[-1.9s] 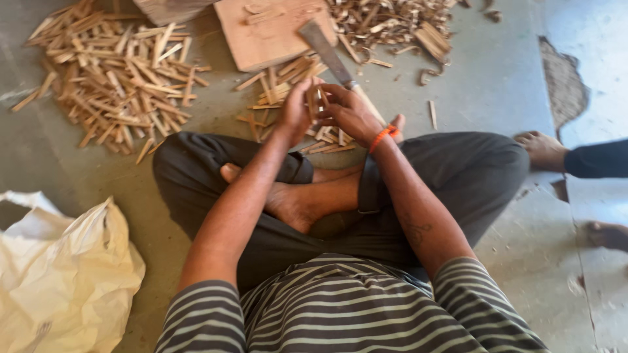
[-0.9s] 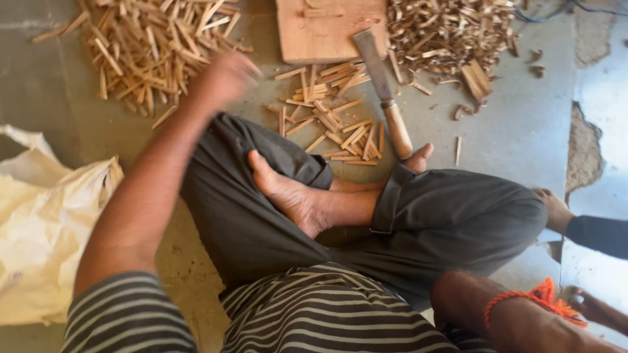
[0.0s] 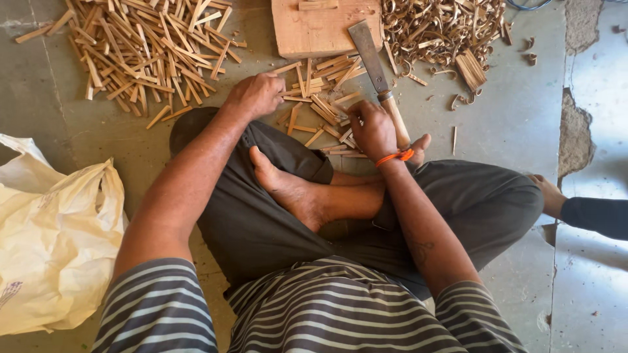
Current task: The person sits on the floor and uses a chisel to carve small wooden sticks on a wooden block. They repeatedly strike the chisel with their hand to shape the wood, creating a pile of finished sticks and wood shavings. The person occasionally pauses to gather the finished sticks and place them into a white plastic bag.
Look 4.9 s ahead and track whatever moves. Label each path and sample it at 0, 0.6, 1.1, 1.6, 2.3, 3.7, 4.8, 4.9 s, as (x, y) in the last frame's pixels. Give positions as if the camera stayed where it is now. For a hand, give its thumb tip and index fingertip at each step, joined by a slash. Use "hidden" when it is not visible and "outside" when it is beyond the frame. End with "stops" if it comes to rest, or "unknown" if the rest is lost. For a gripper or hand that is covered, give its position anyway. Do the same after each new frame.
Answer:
flat-bladed chisel with wooden handle: (381, 85) (381, 85) (381, 85) (381, 85) (381, 85) (407, 68) (415, 69) (417, 67)
small bunch of wooden sticks: hidden (299, 90) (265, 53) hidden hidden hidden hidden hidden
loose cluster of wooden sticks: (339, 137) (339, 137) (339, 137) (339, 137) (336, 114) (342, 101) stops
thin wooden stick: hidden hidden hidden hidden hidden (356, 114) (315, 97) (317, 96)
left hand: (282, 100)/(280, 91) (289, 96)/(292, 92) (269, 65)/(274, 66) (243, 60)/(242, 59) (287, 51)/(286, 50) (338, 129)/(334, 129) (322, 109)/(307, 67) (319, 101)/(311, 68)
right hand: (352, 115)/(352, 110) (328, 109)/(328, 97) (286, 82)/(284, 65) (344, 108)/(341, 92) (352, 148)/(338, 138) (414, 90)/(428, 72) (418, 95)/(434, 74) (420, 92)/(434, 74)

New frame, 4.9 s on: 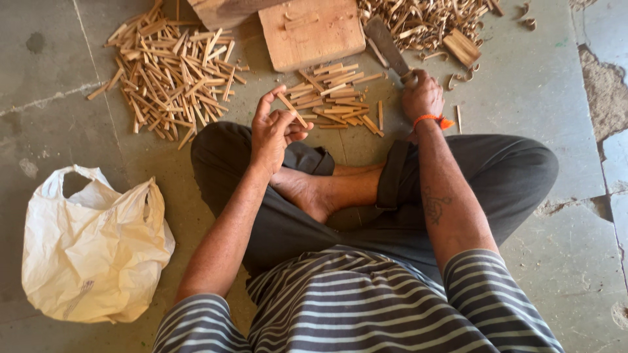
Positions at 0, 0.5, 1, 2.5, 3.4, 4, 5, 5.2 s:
flat-bladed chisel with wooden handle: (401, 69) (364, 71) (356, 76) (339, 80) (299, 57) (317, 64) (354, 85) (353, 84)
thin wooden stick: (292, 109) (288, 27) (292, 34) (293, 42) (289, 31) (285, 37) hidden hidden
left hand: (293, 112)/(283, 88) (292, 44)/(289, 34) (304, 56)/(297, 39) (307, 65)/(304, 47) (300, 56)/(303, 47) (295, 49)/(286, 37) (294, 102)/(295, 99) (292, 86)/(290, 84)
right hand: (406, 89)/(416, 70) (381, 93)/(384, 76) (377, 117)/(384, 85) (363, 127)/(372, 110) (322, 111)/(328, 90) (335, 110)/(344, 92) (371, 121)/(373, 111) (370, 119)/(372, 110)

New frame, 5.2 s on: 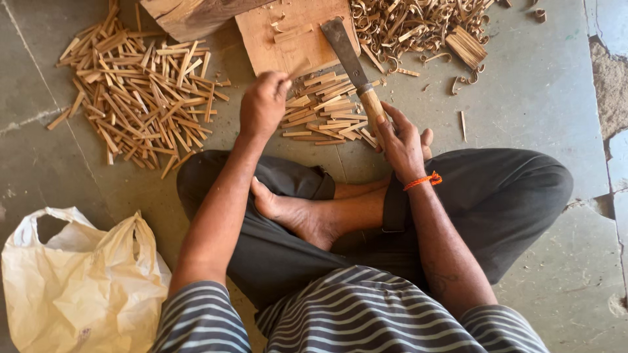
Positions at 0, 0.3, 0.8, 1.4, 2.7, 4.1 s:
flat-bladed chisel with wooden handle: (360, 81) (357, 82) (352, 77) (333, 81) (320, 61) (365, 84)
thin wooden stick: (296, 72) (283, 29) (300, 33) (277, 16) (281, 16) (236, 26)
left hand: (288, 81)/(285, 78) (279, 37)/(278, 38) (300, 42)/(291, 33) (297, 39)/(289, 15) (298, 37)/(301, 30) (222, 41)/(220, 34)
right hand: (380, 118)/(381, 103) (377, 118)/(379, 103) (368, 119)/(375, 101) (354, 124)/(361, 100) (338, 101)/(341, 76) (373, 125)/(381, 104)

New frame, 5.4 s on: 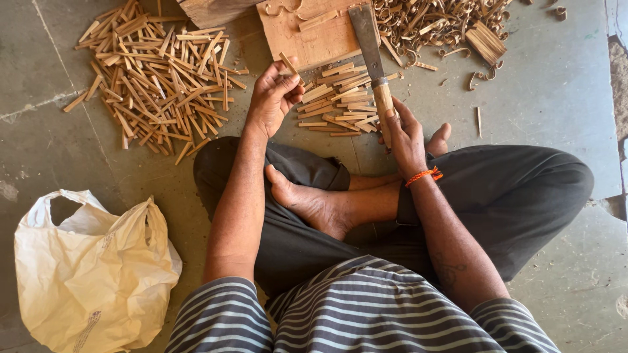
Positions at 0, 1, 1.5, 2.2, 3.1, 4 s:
flat-bladed chisel with wooden handle: (376, 75) (380, 73) (361, 75) (346, 60) (372, 71) (349, 72)
thin wooden stick: (290, 68) (307, 1) (314, 4) outside (320, 12) (317, 10)
left hand: (295, 77)/(295, 58) (326, 22)/(324, 9) (319, 28)/(313, 1) (319, 29)/(322, 20) (328, 34)/(322, 27) (324, 32)/(326, 30)
right hand: (388, 112)/(389, 98) (391, 114)/(394, 99) (378, 126)/(387, 100) (360, 109)/(366, 82) (386, 123)/(394, 100) (361, 116)/(369, 91)

